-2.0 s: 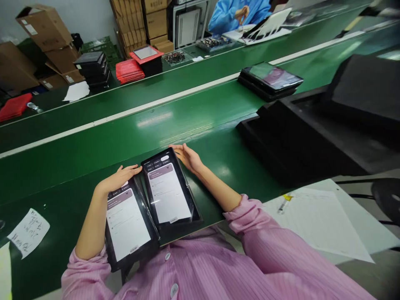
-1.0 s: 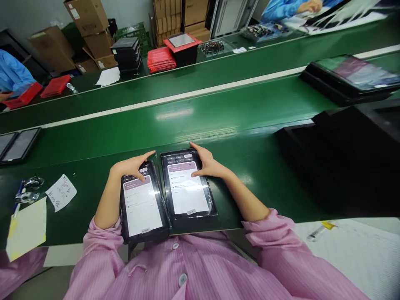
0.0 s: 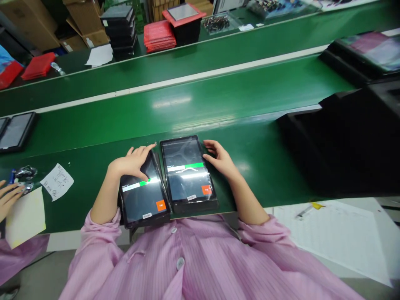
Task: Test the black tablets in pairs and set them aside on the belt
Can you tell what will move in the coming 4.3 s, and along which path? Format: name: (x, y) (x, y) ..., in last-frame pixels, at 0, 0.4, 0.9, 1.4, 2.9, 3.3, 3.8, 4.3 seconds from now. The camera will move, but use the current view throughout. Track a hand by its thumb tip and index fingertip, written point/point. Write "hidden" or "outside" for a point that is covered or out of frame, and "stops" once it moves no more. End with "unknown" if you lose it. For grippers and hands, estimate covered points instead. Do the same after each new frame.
left hand: (148, 179)/(156, 147) (146, 176)/(156, 163) (145, 176)/(155, 160) (145, 176)/(155, 161) (145, 176)/(155, 159) (146, 176)/(155, 159) (165, 182)/(162, 171) (168, 179)/(162, 176)
right hand: (201, 155)/(203, 142) (203, 155)/(202, 151) (202, 155)/(201, 149) (202, 154)/(200, 148) (172, 186)/(166, 185) (171, 190)/(172, 188) (215, 168)/(211, 160) (215, 165)/(212, 159)

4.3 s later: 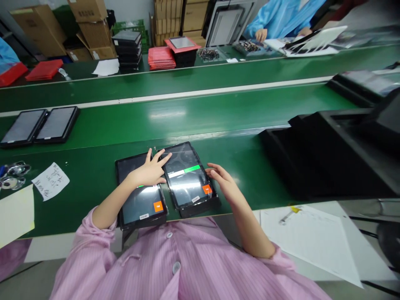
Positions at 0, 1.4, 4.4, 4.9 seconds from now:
black tablet: (187, 176) (191, 178) (132, 199) (150, 183)
left hand: (166, 181)/(160, 179) (130, 182)/(129, 155) (107, 193)/(116, 179) (119, 186)/(128, 175)
right hand: (210, 169)/(206, 165) (213, 167)/(208, 157) (182, 176)/(165, 165) (189, 199)/(191, 208)

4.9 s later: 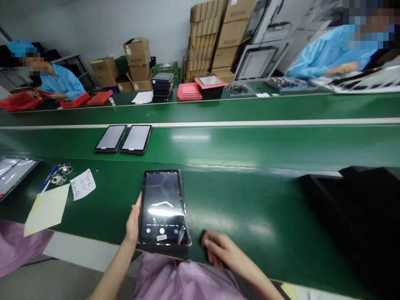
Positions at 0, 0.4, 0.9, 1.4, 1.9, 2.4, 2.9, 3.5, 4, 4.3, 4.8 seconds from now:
black tablet: hidden hidden (202, 151) (275, 150) stops
black tablet: (163, 208) (182, 170) (199, 134) (278, 129) stops
black tablet: (111, 137) (111, 137) (111, 137) (111, 137) (123, 133) (135, 152) (154, 194) stops
black tablet: (137, 138) (137, 138) (137, 138) (137, 138) (152, 135) (174, 153) (206, 199) stops
right hand: (202, 236)/(204, 248) (226, 213)/(216, 212) (209, 156)/(210, 153) (161, 153)/(157, 154) (165, 148)/(166, 149) (191, 164)/(193, 172) unknown

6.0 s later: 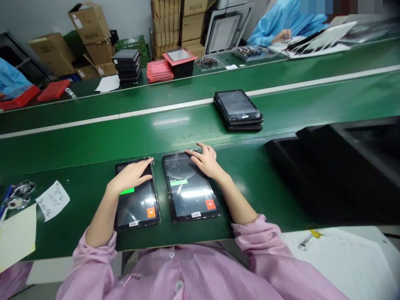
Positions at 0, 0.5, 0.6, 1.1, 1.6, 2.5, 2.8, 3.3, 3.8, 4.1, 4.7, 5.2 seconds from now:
left hand: (152, 175)/(155, 160) (150, 173)/(151, 153) (149, 174)/(152, 157) (142, 177)/(146, 167) (135, 167)/(140, 166) (150, 151)/(149, 160) (151, 154)/(152, 160) (155, 163)/(162, 161) (145, 160)/(149, 154) (140, 160)/(144, 151) (134, 155)/(138, 150) (141, 187)/(149, 155)
right hand: (192, 156)/(188, 152) (193, 159)/(189, 153) (194, 158)/(190, 158) (196, 157)/(190, 153) (201, 156)/(192, 157) (208, 149)/(198, 148) (201, 150)/(195, 153) (207, 146)/(194, 148) (204, 150)/(192, 151) (199, 154)/(191, 151) (198, 157)/(198, 143) (194, 179)/(197, 150)

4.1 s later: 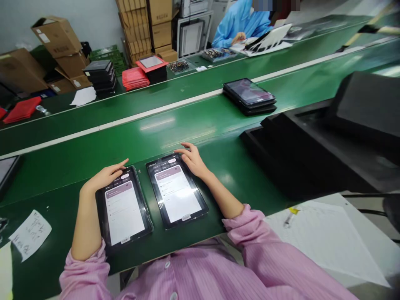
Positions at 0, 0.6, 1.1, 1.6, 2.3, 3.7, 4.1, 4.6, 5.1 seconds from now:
black tablet: (176, 188) (176, 188) (176, 188) (176, 188) (176, 188) (176, 188) (176, 188) (174, 194) (174, 197)
left hand: (124, 172)/(127, 161) (118, 167)/(122, 161) (129, 200)/(133, 165) (129, 196)/(138, 180) (130, 195)/(138, 177) (132, 196)/(135, 167) (133, 196)/(132, 167) (133, 199)/(132, 171) (133, 199)/(132, 172)
right hand: (181, 156)/(174, 154) (181, 158)/(179, 145) (180, 181)/(179, 152) (186, 172)/(186, 166) (185, 172)/(185, 164) (180, 162)/(180, 151) (177, 152)/(170, 150) (178, 155)/(170, 154) (178, 155)/(170, 155)

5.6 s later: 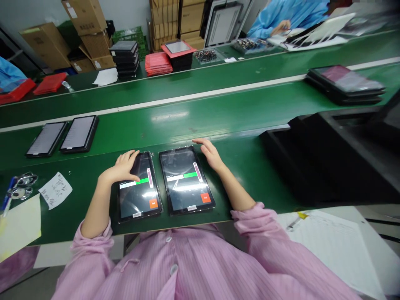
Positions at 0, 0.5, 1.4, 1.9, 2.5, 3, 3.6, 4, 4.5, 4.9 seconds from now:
black tablet: (138, 187) (138, 187) (138, 187) (138, 187) (138, 187) (138, 187) (138, 187) (138, 187) (142, 216) (190, 191)
black tablet: (186, 180) (186, 180) (186, 180) (186, 180) (186, 180) (186, 180) (184, 180) (153, 181) (137, 186) (183, 163)
left hand: (140, 180)/(139, 152) (121, 205)/(115, 184) (122, 197)/(115, 176) (156, 163)/(154, 157) (154, 164)/(154, 159) (158, 168)/(158, 155) (171, 195)/(164, 178) (124, 206)/(123, 183) (106, 187)/(117, 178) (158, 158)/(166, 149)
right hand: (202, 147)/(192, 143) (189, 203)/(182, 192) (179, 209)/(175, 202) (198, 151)/(195, 147) (196, 155)/(196, 152) (195, 156)/(196, 154) (215, 175)/(204, 164) (193, 177)/(179, 162) (170, 194)/(166, 186) (198, 203)/(191, 197)

